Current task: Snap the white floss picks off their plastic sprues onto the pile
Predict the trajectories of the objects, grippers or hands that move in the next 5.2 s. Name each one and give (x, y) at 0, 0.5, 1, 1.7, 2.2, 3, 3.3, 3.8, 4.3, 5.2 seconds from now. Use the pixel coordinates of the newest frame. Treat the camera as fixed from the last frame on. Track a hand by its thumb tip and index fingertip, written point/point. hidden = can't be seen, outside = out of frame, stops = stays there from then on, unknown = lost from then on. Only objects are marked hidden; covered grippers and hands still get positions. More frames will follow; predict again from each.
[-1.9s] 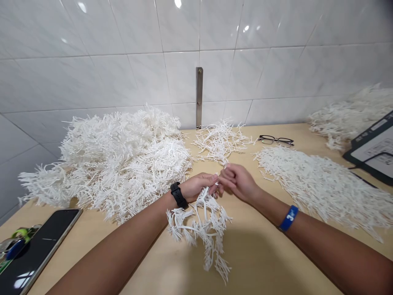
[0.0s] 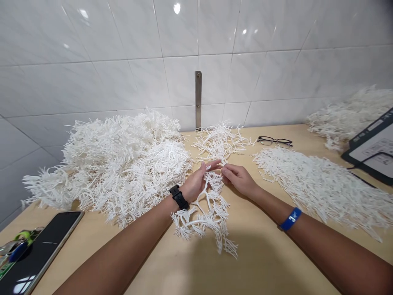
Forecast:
left hand: (208, 160)/(222, 162) (222, 174)/(224, 166) (222, 176)/(218, 177) (219, 173)/(214, 173) (217, 170)/(213, 172) (219, 172)/(212, 176) (220, 176)/(213, 177) (218, 180)/(215, 182) (215, 176)/(211, 178) (209, 168)/(208, 171)
right hand: (221, 169)/(224, 180) (216, 178)/(214, 182) (220, 168)/(222, 177) (221, 170)/(229, 179) (213, 180)/(224, 187) (213, 182)/(220, 193) (215, 182)/(225, 196) (213, 186)/(225, 198) (212, 183)/(222, 197) (234, 161)/(246, 171)

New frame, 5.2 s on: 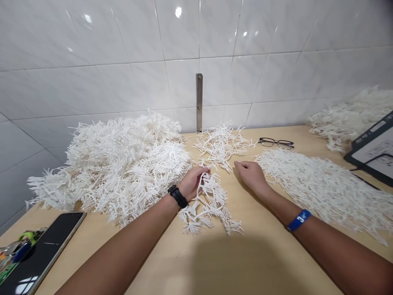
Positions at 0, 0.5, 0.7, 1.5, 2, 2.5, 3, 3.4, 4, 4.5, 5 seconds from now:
white branching plastic sprue: (209, 205) (206, 207) (206, 207) (206, 207) (206, 208) (207, 208) (210, 209) (210, 213) (206, 213) (210, 217) (213, 218)
left hand: (211, 169)/(210, 173) (210, 169)/(209, 173) (210, 169)/(209, 174) (212, 170)/(210, 174) (212, 170)/(210, 174) (213, 172)/(212, 175) (218, 171)/(223, 174) (223, 177)/(221, 187) (219, 175)/(220, 186) (224, 178)/(228, 178) (222, 173)/(228, 179)
right hand: (236, 163)/(248, 173) (221, 183)/(234, 187) (223, 177)/(230, 185) (229, 166)/(223, 172) (245, 159)/(244, 159) (242, 162)/(238, 163) (217, 179)/(222, 191) (217, 180)/(221, 193) (217, 184)/(228, 197) (218, 181)/(226, 192) (216, 182)/(224, 194)

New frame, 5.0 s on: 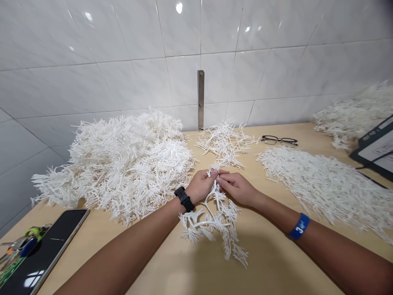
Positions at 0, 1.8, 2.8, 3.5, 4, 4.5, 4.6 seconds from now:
white branching plastic sprue: (215, 216) (210, 206) (212, 207) (211, 207) (211, 207) (217, 216) (216, 218)
left hand: (224, 171)/(230, 177) (210, 161)/(219, 170) (212, 161)/(219, 170) (212, 161)/(219, 170) (213, 161)/(219, 171) (224, 172)/(226, 187) (226, 175)/(227, 189)
right hand: (218, 180)/(226, 192) (248, 159)/(243, 154) (230, 168)/(228, 160) (244, 158)/(243, 153) (253, 155)/(255, 148) (223, 174)/(222, 170) (222, 173)/(221, 171)

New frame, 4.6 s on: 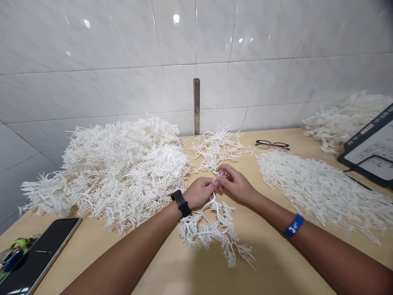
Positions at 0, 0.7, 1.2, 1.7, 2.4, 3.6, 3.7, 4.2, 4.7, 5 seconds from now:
white branching plastic sprue: (212, 224) (216, 226) (214, 225) (217, 226) (222, 224) (223, 211) (223, 216) (224, 217) (217, 214) (218, 213)
left hand: (222, 180)/(223, 194) (219, 180)/(222, 195) (218, 180)/(221, 194) (220, 184)/(225, 195) (225, 184)/(225, 199) (212, 172)/(221, 168) (214, 174)/(224, 171) (223, 183)/(225, 179) (216, 178)/(216, 183) (217, 178)/(215, 185)
right hand: (218, 178)/(216, 176) (258, 150)/(255, 160) (263, 158)/(257, 151) (219, 180)/(219, 193) (229, 169)/(224, 175) (223, 177)/(215, 173) (218, 182)/(213, 179) (221, 184)/(228, 190) (218, 186)/(225, 193) (218, 185)/(223, 194)

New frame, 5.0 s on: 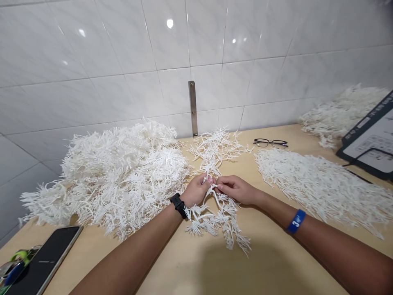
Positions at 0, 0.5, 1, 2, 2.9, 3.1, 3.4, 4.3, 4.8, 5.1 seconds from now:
white branching plastic sprue: (218, 215) (213, 209) (216, 209) (219, 212) (219, 216) (212, 213) (212, 204) (217, 212) (217, 215) (217, 219)
left hand: (215, 179)/(214, 186) (211, 175)/(212, 183) (211, 175)/(212, 181) (217, 178)/(220, 183) (211, 176)/(209, 186) (211, 176)/(205, 185) (208, 172)/(206, 180) (217, 181)/(214, 180) (217, 181)/(215, 182) (221, 183)/(218, 186)
right hand: (217, 186)/(222, 195) (235, 161)/(235, 169) (227, 166)/(224, 175) (216, 183)/(216, 188) (215, 188)/(222, 198) (216, 189)/(215, 200) (238, 158)/(233, 169) (213, 190)/(217, 194) (212, 191)/(220, 200) (210, 192)/(216, 198)

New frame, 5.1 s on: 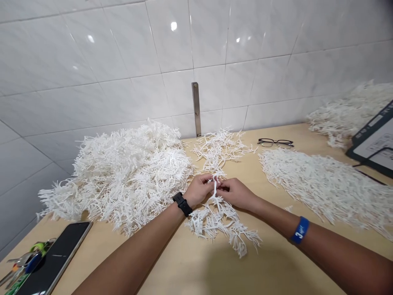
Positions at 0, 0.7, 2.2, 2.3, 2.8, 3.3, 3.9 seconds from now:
white branching plastic sprue: (220, 218) (216, 216) (210, 207) (213, 206) (215, 205) (216, 209) (216, 224)
left hand: (224, 183)/(221, 185) (222, 183)/(214, 185) (214, 173)/(210, 177) (214, 172)/(211, 178) (213, 170)/(212, 179) (213, 168)/(217, 182) (218, 175)/(217, 186)
right hand: (214, 192)/(220, 198) (215, 198)/(225, 202) (225, 174)/(233, 184) (243, 158)/(241, 166) (236, 161)/(234, 153) (216, 187)/(223, 194) (211, 200)/(220, 206)

